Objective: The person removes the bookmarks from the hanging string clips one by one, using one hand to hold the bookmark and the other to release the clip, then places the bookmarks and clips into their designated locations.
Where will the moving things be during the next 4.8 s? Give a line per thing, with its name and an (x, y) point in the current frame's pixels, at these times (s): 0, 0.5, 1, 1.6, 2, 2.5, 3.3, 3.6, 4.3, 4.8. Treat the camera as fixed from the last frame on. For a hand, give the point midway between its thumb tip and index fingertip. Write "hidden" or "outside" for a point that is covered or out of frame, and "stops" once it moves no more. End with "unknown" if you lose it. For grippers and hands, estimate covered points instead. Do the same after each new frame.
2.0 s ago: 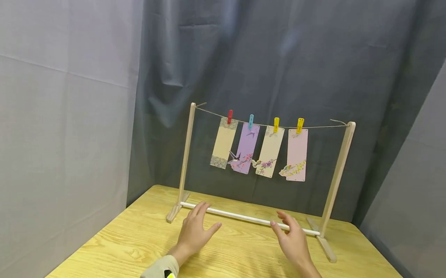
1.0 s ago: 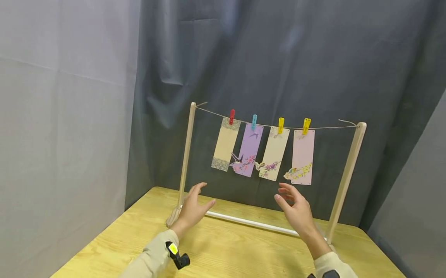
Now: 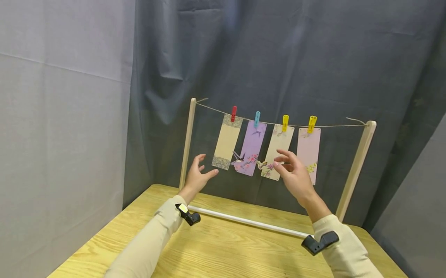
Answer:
right hand: (280, 157) (281, 147) (272, 143) (261, 134) (258, 123) (250, 113) (248, 112) (247, 112) (244, 111) (244, 105)

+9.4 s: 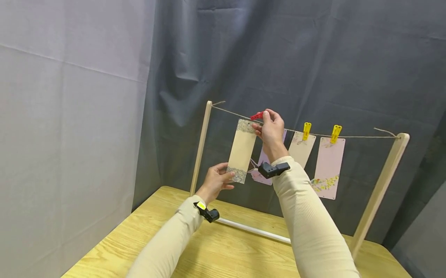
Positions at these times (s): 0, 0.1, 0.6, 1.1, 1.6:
red clothespin: (258, 116) (258, 117) (259, 121) (262, 124) (263, 126)
right hand: (271, 111) (271, 112) (273, 116) (275, 118) (276, 120)

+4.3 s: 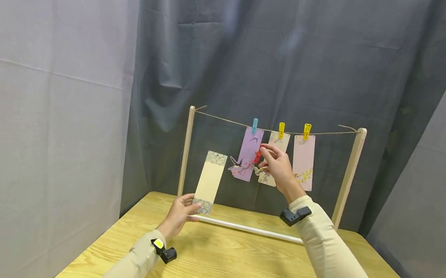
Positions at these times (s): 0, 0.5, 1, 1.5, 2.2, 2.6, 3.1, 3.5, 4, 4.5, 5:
cream bookmark with gray patterned ends: (209, 182) (204, 192) (202, 195) (198, 197) (194, 206) (193, 211) (191, 219) (192, 226) (191, 228) (188, 232) (183, 239)
red clothespin: (259, 156) (262, 164) (264, 171) (265, 177) (276, 196) (281, 207) (296, 227) (307, 241) (305, 252) (306, 249) (307, 246)
left hand: (207, 198) (201, 206) (199, 210) (195, 211) (191, 219) (189, 223) (187, 231) (187, 237) (185, 238) (183, 244) (182, 243)
right hand: (267, 147) (270, 154) (272, 162) (273, 169) (283, 185) (288, 195) (301, 215) (312, 228) (308, 236) stops

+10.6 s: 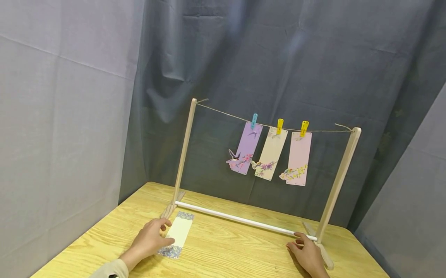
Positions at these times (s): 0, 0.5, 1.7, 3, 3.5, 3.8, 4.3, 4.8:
left hand: (181, 231) (184, 230) (188, 220) (201, 199) (205, 194) (209, 186) (218, 172) (226, 162)
right hand: (295, 234) (294, 229) (299, 203) (291, 174) (293, 167) (292, 160) (286, 144) (279, 126)

